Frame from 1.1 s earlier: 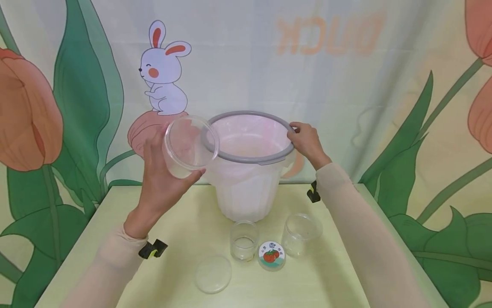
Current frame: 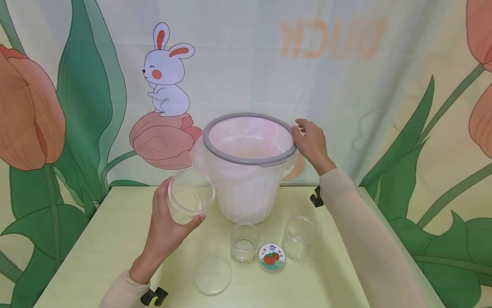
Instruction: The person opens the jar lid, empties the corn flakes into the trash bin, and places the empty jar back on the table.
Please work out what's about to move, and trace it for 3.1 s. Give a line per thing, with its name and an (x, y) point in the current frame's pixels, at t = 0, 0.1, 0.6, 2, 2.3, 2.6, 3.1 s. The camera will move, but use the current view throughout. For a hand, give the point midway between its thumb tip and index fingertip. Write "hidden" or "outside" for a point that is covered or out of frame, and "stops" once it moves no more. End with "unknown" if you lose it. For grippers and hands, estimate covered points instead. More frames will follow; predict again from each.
clear plastic jar: (189, 197) (190, 199) (190, 209) (193, 226) (192, 227) (191, 229) (189, 234)
left hand: (190, 192) (190, 195) (189, 202) (191, 218) (191, 220) (191, 221) (188, 223)
right hand: (284, 127) (283, 126) (284, 132) (266, 203) (260, 216) unknown

